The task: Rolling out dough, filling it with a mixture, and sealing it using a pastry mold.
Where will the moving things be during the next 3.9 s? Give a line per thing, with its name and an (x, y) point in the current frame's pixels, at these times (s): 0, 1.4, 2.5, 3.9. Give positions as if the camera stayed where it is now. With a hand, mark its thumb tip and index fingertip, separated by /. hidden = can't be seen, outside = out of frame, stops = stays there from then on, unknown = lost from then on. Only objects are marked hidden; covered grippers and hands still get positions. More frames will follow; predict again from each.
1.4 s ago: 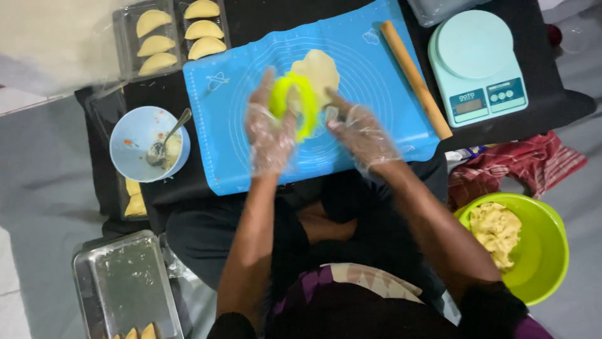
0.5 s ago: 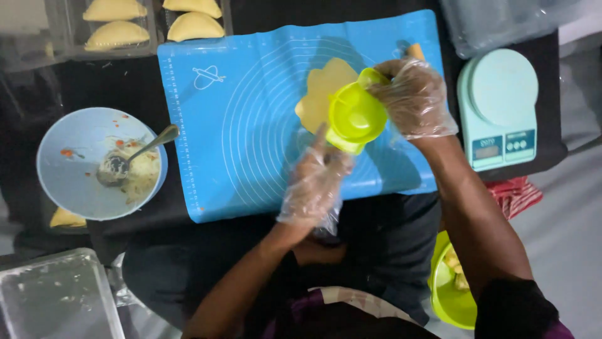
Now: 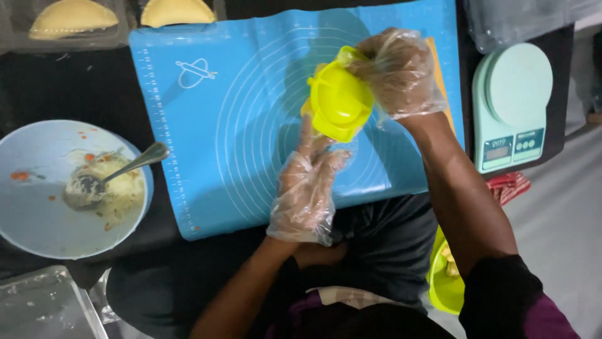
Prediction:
lime green pastry mold: (340, 97) (347, 100) (353, 97) (349, 93)
left hand: (340, 164)/(310, 115) (338, 167)/(312, 127) (336, 161)/(307, 119) (325, 141)/(310, 101)
right hand: (354, 66)/(359, 54) (365, 66)/(371, 54) (378, 62)/(388, 47) (372, 66)/(380, 65)

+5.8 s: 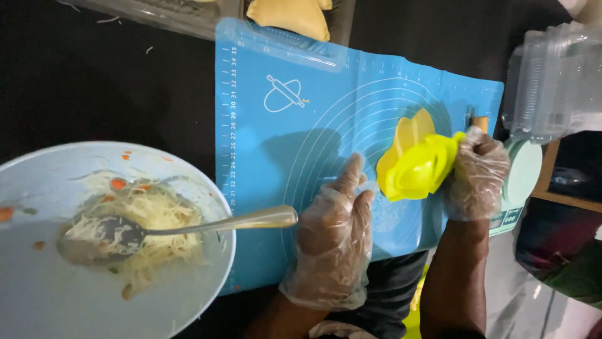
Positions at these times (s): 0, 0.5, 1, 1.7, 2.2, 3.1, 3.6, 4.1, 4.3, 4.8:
lime green pastry mold: (421, 168) (392, 191) (363, 207) (343, 212) (336, 232) stops
flat dough sheet: (403, 143) (403, 143) (403, 143) (403, 143) (402, 155) (404, 163) (411, 172) (394, 167) (389, 165) (398, 167)
left hand: (368, 197)/(357, 157) (377, 223)/(371, 174) (342, 230)/(352, 218) (330, 235)/(334, 224) (382, 168)/(379, 153) (386, 165)/(388, 153) (388, 157)/(395, 124) (385, 150)/(399, 126) (387, 150)/(400, 127) (388, 151)/(404, 127)
right hand: (464, 132)/(453, 142) (436, 166)/(430, 160) (409, 201)/(400, 188) (463, 158)/(461, 144) (439, 135)/(442, 122) (449, 133)/(456, 138) (481, 176)/(485, 172) (437, 186)/(442, 175) (421, 179)/(433, 169) (443, 170)/(447, 169)

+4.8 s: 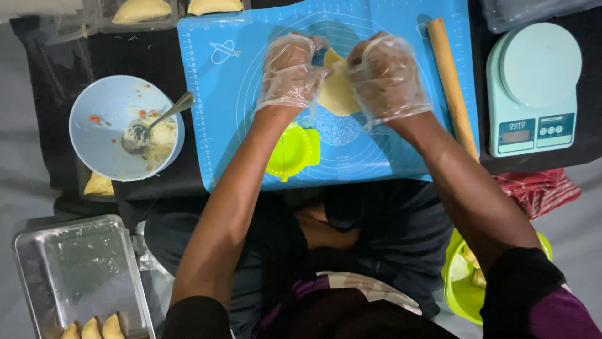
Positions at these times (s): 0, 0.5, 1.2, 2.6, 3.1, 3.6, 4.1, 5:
flat dough sheet: (339, 85) (349, 86) (344, 93) (282, 134) (279, 129) (280, 130) (277, 128) (282, 135)
left hand: (324, 72)/(325, 46) (329, 77)/(327, 69) (307, 98)/(314, 73) (253, 120)/(259, 111) (245, 119)/(252, 110) (253, 116)/(258, 108) (250, 116)/(253, 107) (251, 133)/(249, 122)
right hand: (352, 68)/(349, 63) (366, 62)/(372, 61) (383, 74)/(393, 69) (306, 113)/(315, 113) (302, 112)/(310, 114) (298, 110)/(306, 111) (296, 106)/(303, 107) (316, 119)/(320, 120)

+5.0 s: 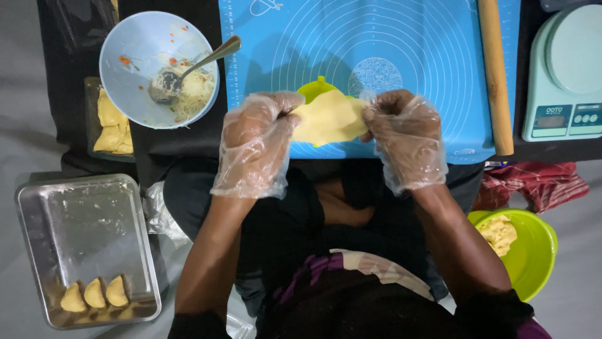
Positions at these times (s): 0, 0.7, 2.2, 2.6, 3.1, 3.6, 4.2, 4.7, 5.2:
lime green pastry mold: (318, 96) (318, 96) (318, 96) (318, 96) (318, 96) (318, 96) (318, 96) (318, 96) (356, 123)
flat dough sheet: (328, 119) (318, 109) (314, 107) (314, 107) (317, 111) (314, 117) (316, 120) (399, 116) (423, 70)
wooden rolling pin: (495, 73) (495, 73) (495, 73) (495, 73) (495, 73) (495, 73) (495, 73) (495, 73) (479, 75)
left hand: (300, 114)/(299, 101) (291, 101)/(288, 88) (302, 134)/(306, 133) (302, 133)/(304, 134) (313, 146)/(307, 134) (287, 97)/(288, 78) (283, 106)/(286, 94) (365, 120)/(366, 120) (373, 69)/(355, 68)
right hand: (368, 104)/(372, 106) (348, 84)/(358, 71) (348, 126)/(349, 123) (349, 122)/(351, 122) (337, 138)/(347, 126) (326, 88)/(306, 68) (326, 93)/(317, 81) (416, 100)/(411, 96) (495, 14)/(503, 3)

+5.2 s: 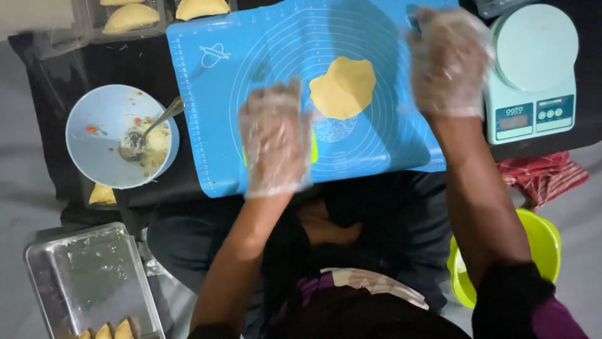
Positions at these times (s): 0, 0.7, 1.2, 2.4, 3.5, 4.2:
lime green pastry mold: (306, 149) (245, 159) stops
wooden rolling pin: (426, 83) (404, 89) (398, 75) (381, 34) (320, 132) (328, 140)
left hand: (309, 99)/(296, 100) (336, 96)/(354, 61) (368, 63)/(356, 17) (326, 88)/(309, 43) (307, 175)/(305, 154) (323, 189)/(314, 172)
right hand: (414, 32)/(417, 22) (397, 80)/(406, 92) (410, 73)/(402, 40) (362, 42)/(364, 33) (320, 120)/(334, 83) (361, 128)/(341, 92)

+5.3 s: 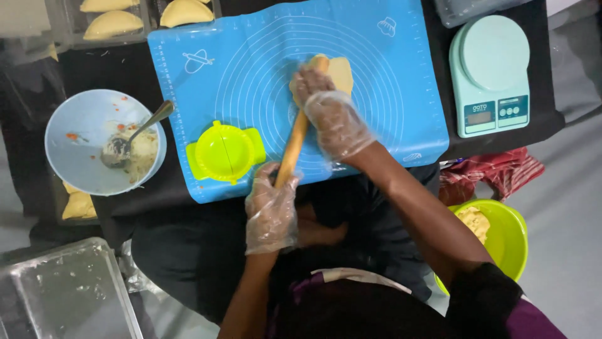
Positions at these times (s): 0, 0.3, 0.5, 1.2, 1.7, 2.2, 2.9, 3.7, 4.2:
wooden rolling pin: (299, 130) (284, 126) (304, 131) (328, 157) (319, 141) (310, 128) (338, 146) (321, 136) (275, 126)
left hand: (295, 181)/(278, 168) (278, 181)/(269, 168) (287, 182)/(281, 170) (319, 205)/(311, 194) (314, 196)/(309, 186) (314, 181)/(303, 174) (343, 200)/(336, 194) (324, 185)/(313, 185) (269, 179)/(281, 186)
right hand: (314, 108)/(294, 74) (301, 90)/(267, 65) (345, 77)/(312, 48) (365, 124)/(344, 98) (350, 108)/(332, 80) (338, 102)/(315, 68) (346, 114)/(330, 81) (360, 113)/(331, 81) (328, 107)/(312, 75)

